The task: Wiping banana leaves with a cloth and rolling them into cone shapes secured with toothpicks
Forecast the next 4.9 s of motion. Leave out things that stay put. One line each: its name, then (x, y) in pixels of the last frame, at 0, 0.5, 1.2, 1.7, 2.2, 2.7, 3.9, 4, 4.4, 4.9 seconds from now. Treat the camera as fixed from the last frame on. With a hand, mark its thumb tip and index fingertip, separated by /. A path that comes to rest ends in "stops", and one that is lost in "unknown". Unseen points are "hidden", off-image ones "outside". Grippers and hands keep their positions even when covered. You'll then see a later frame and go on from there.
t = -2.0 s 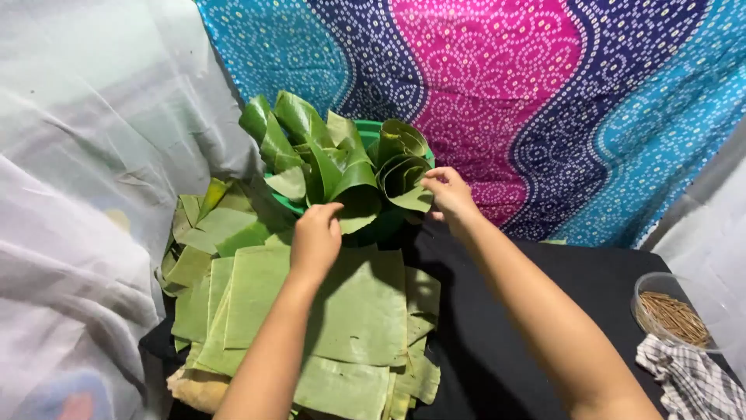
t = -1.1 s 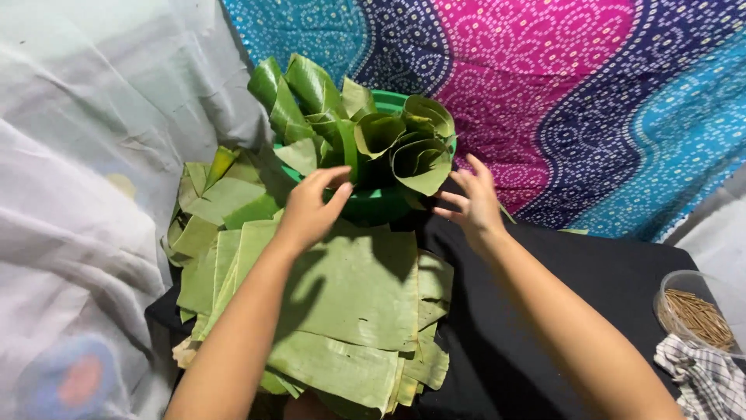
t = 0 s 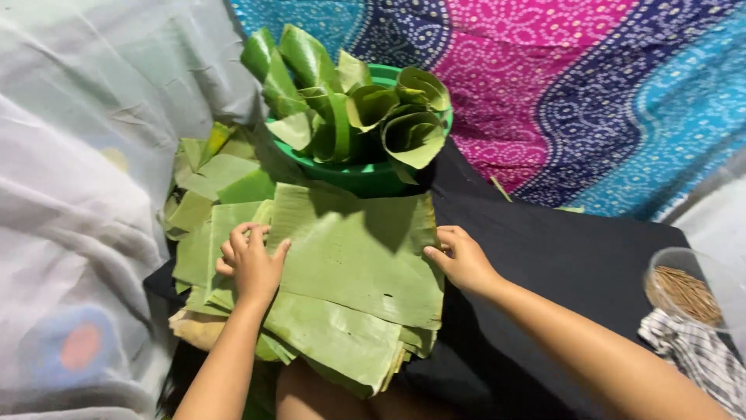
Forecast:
banana leaf sheet: (356, 254) (523, 302) (560, 322) (571, 310) (571, 310) (571, 310) (571, 310) (571, 310) (571, 310) (572, 302)
white checkered cloth: (694, 356) (694, 356) (743, 393) (519, 295) (543, 285) (553, 304) (526, 325) (555, 329) (671, 373) (701, 383)
left hand: (288, 245)/(267, 231) (432, 288)/(422, 260) (453, 296)/(454, 283) (439, 312)/(444, 276) (442, 329)/(440, 274) (445, 333)/(440, 275) (427, 326)/(435, 280) (433, 329)/(435, 277) (435, 328)/(436, 277) (447, 367)/(486, 315)
right hand: (431, 251)/(427, 242) (613, 299)/(619, 297) (744, 396)/outside (481, 294)/(494, 264) (508, 297)/(502, 264) (507, 305)/(520, 273) (478, 346)/(466, 310) (507, 346)/(494, 311) (659, 380)/(629, 352) outside/(617, 348)

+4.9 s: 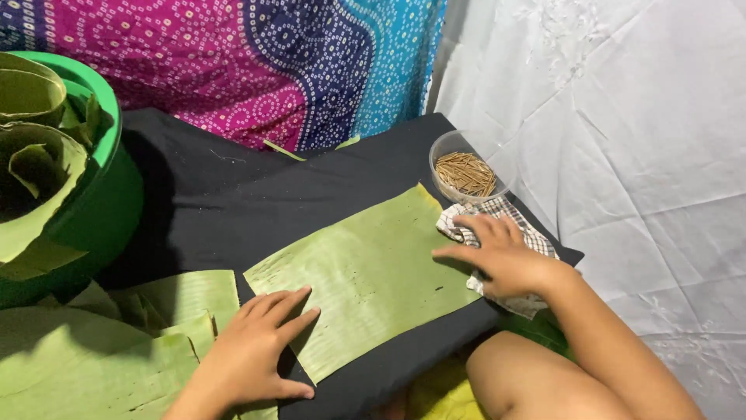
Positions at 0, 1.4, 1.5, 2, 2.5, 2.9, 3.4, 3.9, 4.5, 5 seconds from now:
banana leaf sheet: (364, 278) (300, 282) (290, 286) stops
white checkered cloth: (501, 251) (498, 266) (499, 261) (484, 253) (284, 297) (378, 214) (296, 270) (382, 215) (302, 299) (379, 247)
left hand: (309, 394)/(317, 310) (267, 304)/(234, 261) (274, 307)/(244, 263) (270, 339)/(241, 282) (257, 354)/(244, 285) (267, 359)/(249, 288) (265, 362)/(242, 269) (260, 360)/(242, 263) stops
right hand: (500, 285)/(440, 253) (473, 244)/(473, 213) (474, 270)/(465, 223) (484, 211)/(468, 181) (274, 343)/(254, 294) (362, 229)/(359, 199) (272, 310)/(270, 273) (363, 235)/(363, 200) (292, 336)/(269, 300) (349, 273)/(347, 233)

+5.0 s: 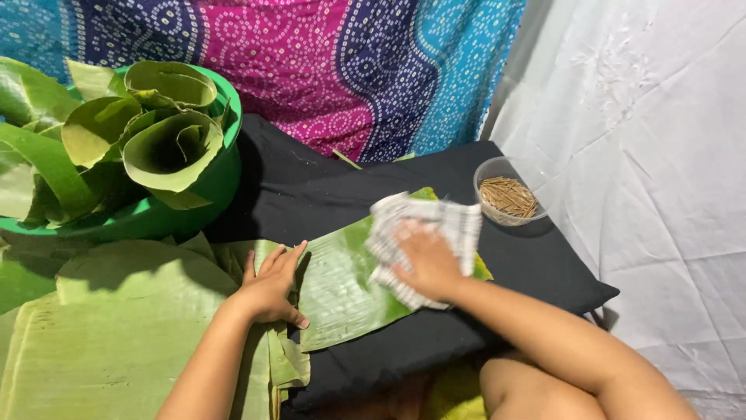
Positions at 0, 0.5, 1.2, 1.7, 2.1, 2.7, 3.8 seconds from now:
white checkered cloth: (423, 247) (356, 270) (357, 278) (420, 230) (340, 274) (424, 214) (432, 230)
left hand: (307, 329)/(301, 243) (301, 334)/(305, 250) (287, 321)/(297, 259) (302, 327)/(296, 257) (308, 331)/(286, 255) (301, 328)/(302, 257) (312, 326)/(301, 258)
right hand: (392, 268)/(395, 233) (346, 300)/(329, 262) (338, 313)/(326, 272) (391, 245)/(398, 214) (313, 309)/(304, 275) (401, 228)/(404, 197) (401, 244)/(415, 211)

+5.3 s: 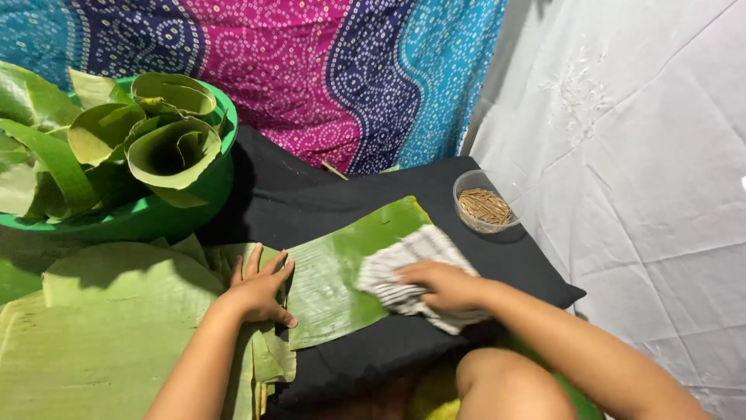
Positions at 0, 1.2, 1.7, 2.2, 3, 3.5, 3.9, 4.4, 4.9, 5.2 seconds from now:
banana leaf sheet: (356, 268) (369, 219) (362, 259) (368, 257) (358, 265) (383, 248) (390, 247) (387, 249) (397, 243) (401, 244)
white checkered cloth: (420, 275) (525, 263) stops
left hand: (298, 328)/(289, 263) (285, 264)/(294, 248) (305, 272)/(304, 259) (309, 280)/(296, 254) (324, 310)/(331, 242) (351, 312)/(365, 273) (346, 302)/(364, 288) (359, 275)/(382, 254) (374, 287)/(365, 242) (364, 280)/(379, 284)
right hand: (433, 297)/(404, 284) (463, 151)/(457, 142) (398, 192)/(396, 196) (390, 262)/(387, 246) (367, 295)/(362, 293) (398, 275)/(401, 277) (419, 248)/(395, 250) (402, 272)/(395, 216) (405, 263)/(402, 211) (411, 269)/(404, 215)

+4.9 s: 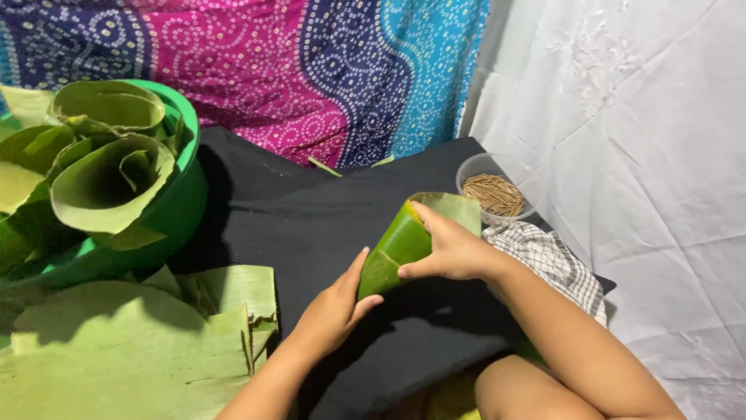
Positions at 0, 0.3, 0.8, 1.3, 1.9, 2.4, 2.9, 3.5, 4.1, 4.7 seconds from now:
banana leaf sheet: (399, 251) (403, 252) (352, 199) (434, 168) (439, 167) (446, 165) (449, 164) (458, 162) (458, 145) (468, 148)
wooden toothpick: hidden hidden hidden hidden hidden (494, 183) (496, 185) (489, 183) (480, 196) (482, 200)
left hand: (377, 301)/(363, 251) (365, 294)/(382, 297) (339, 232)/(364, 238) (431, 194)/(449, 197) (444, 206)/(452, 199) (456, 211)/(461, 197) (456, 210)/(464, 194) (457, 211)/(463, 200) (465, 204)/(465, 187) (468, 208)/(469, 193)
right hand: (410, 274)/(402, 213) (417, 282)/(403, 218) (503, 191)/(499, 185) (473, 203)/(476, 204) (481, 195)/(479, 196) (500, 192)/(492, 182) (502, 191)/(503, 183) (497, 185)/(497, 176) (484, 194)/(488, 187) (488, 196)/(486, 194)

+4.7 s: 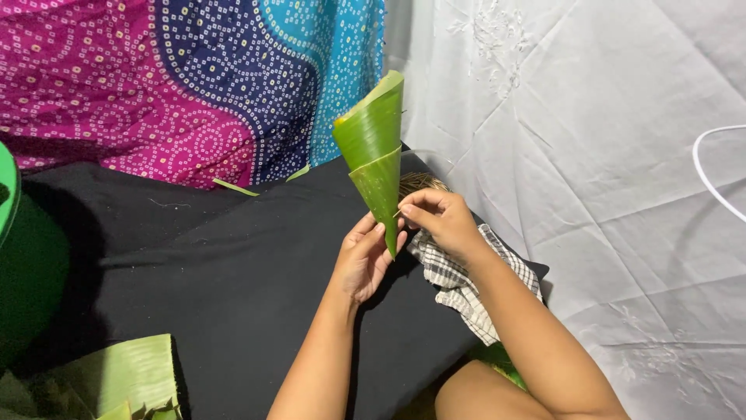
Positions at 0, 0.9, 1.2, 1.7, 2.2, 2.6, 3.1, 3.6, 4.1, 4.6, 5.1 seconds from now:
banana leaf sheet: (374, 157) (365, 162) (365, 163) (363, 163) (371, 166) (368, 166) (362, 161) (368, 167) (363, 160) (395, 175) (384, 172)
wooden toothpick: (396, 213) (390, 218) (390, 219) (390, 219) (395, 217) (391, 222) (382, 226) (377, 221) (364, 225) hidden hidden
left hand: (383, 225)/(385, 205) (381, 228)/(384, 209) (382, 228)/(385, 209) (382, 230)/(386, 211) (385, 228)/(390, 211) (382, 230)/(387, 215) (383, 232)/(384, 214) (383, 226)/(381, 214) (370, 227)/(373, 214) (352, 216)/(367, 214) (373, 243)/(371, 221)
right hand: (401, 209)/(400, 206) (397, 213)/(394, 211) (397, 213)/(394, 212) (396, 215)/(393, 211) (401, 213)/(398, 211) (398, 215)/(395, 214) (391, 225)/(388, 220) (392, 219)/(388, 211) (391, 217)/(393, 194) (377, 221)/(406, 167) (377, 222)/(410, 169)

